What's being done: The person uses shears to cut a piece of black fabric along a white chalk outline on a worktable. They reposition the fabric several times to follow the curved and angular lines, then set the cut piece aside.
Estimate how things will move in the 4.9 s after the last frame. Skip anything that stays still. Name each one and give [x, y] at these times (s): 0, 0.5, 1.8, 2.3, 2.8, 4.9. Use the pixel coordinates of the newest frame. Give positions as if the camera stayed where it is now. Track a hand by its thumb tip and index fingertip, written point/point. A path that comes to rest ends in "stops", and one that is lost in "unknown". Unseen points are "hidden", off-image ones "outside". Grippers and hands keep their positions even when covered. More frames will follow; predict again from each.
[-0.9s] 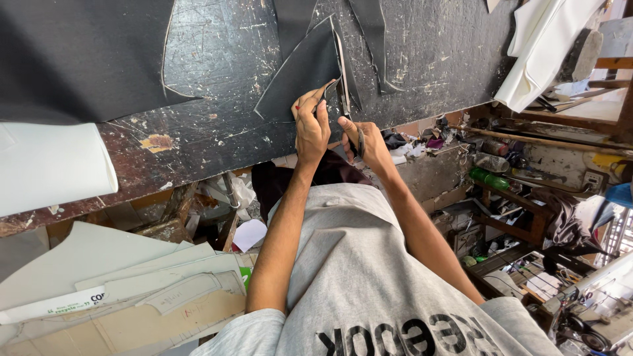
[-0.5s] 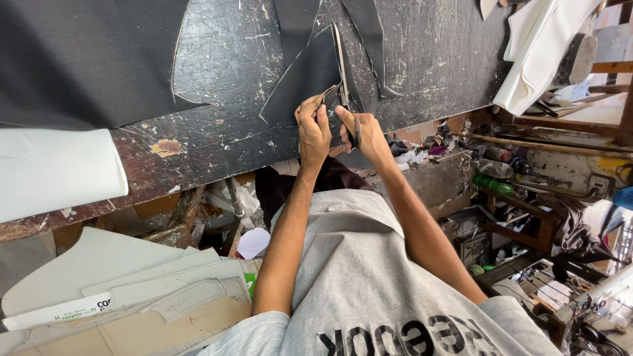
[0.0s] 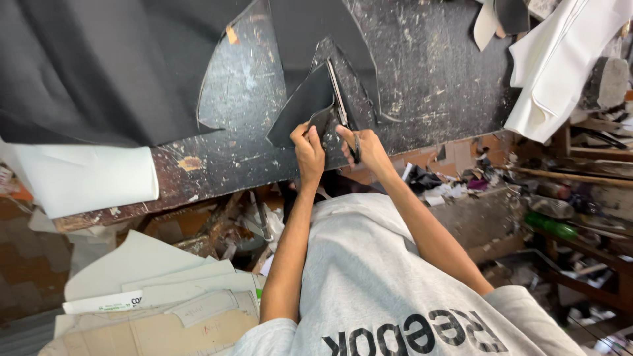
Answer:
metal shears with black handles: [343, 111] [416, 75] stops
triangular black fabric piece: [305, 104] [289, 103] [518, 67] [544, 59] [570, 50] outside
long black fabric strip: [511, 15] [511, 15] outside outside outside hidden
left hand: [314, 123]/[306, 118] [258, 121]/[254, 119] [336, 158]/[313, 138] [346, 161]/[320, 142] [341, 168]/[314, 143] [384, 70]/[354, 26]
right hand: [338, 125]/[345, 151] [424, 103]/[432, 95] [532, 67]/[542, 52] unknown

